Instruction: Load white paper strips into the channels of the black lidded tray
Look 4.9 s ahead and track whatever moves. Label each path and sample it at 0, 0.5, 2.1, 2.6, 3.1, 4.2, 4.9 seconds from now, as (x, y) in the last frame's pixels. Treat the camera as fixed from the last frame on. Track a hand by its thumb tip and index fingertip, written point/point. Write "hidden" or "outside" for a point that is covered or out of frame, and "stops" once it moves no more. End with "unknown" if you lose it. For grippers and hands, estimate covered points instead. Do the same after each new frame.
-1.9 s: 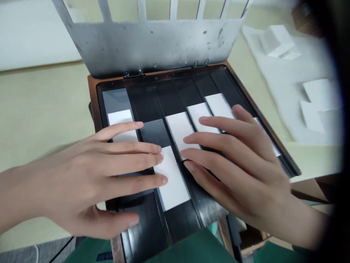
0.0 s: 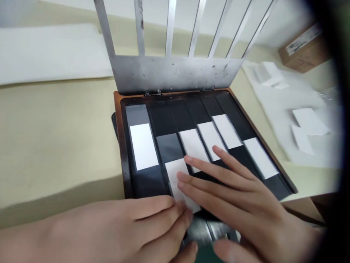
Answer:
white paper strip with clear film: (181, 186) (185, 187) (186, 189) (185, 189) (186, 191) (182, 190) (177, 188)
left hand: (160, 261)/(197, 243) (163, 257)/(192, 239) (163, 256)/(187, 235) outside/(189, 240) (168, 260)/(189, 235) outside/(185, 242) (163, 252)/(189, 235)
right hand: (210, 244)/(183, 184) (191, 171)/(180, 155) unknown

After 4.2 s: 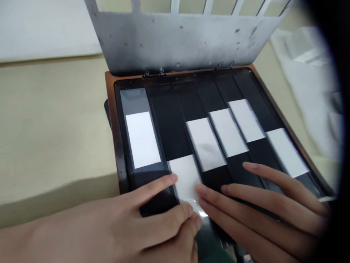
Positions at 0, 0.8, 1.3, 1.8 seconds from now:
left hand: outside/(190, 243) (166, 257)/(196, 240) (164, 261)/(180, 225) unknown
right hand: (234, 232)/(200, 208) (234, 244)/(210, 237) (235, 233)/(208, 234) (237, 235)/(207, 224)

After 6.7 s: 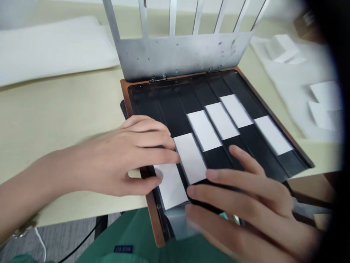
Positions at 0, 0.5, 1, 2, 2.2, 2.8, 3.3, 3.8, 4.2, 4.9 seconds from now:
white paper strip with clear film: (170, 182) (170, 182) (169, 181) (170, 183) (171, 183) (171, 178) (169, 182) (167, 178) (163, 156) (164, 156)
left hand: (160, 172)/(179, 164) (161, 174)/(176, 161) (155, 184)/(178, 165) (164, 170)/(175, 164) (165, 170)/(178, 162) (167, 171)/(181, 160) (169, 171)/(182, 159) unknown
right hand: (200, 213)/(191, 217) (188, 182)/(179, 181) (185, 179)/(175, 179) (180, 166)/(181, 172) (199, 175)/(197, 178) (181, 252)/(162, 207) (184, 238)/(173, 194) (192, 217)/(173, 190) (182, 195)/(169, 171) (165, 126)/(152, 113)

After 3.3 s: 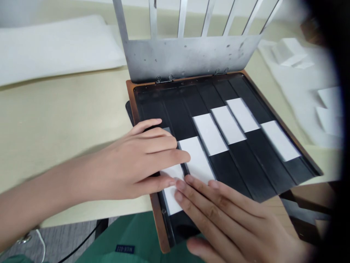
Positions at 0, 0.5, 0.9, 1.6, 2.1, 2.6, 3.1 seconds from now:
white paper strip with clear film: (174, 186) (171, 181) (167, 159) (169, 159) (169, 159) (171, 161) (172, 162)
right hand: (189, 244)/(178, 198) (198, 223)/(177, 194) (187, 200)/(174, 174) (170, 129)/(157, 114) (168, 137)/(156, 130) (179, 158)/(166, 155) (184, 171)/(169, 172)

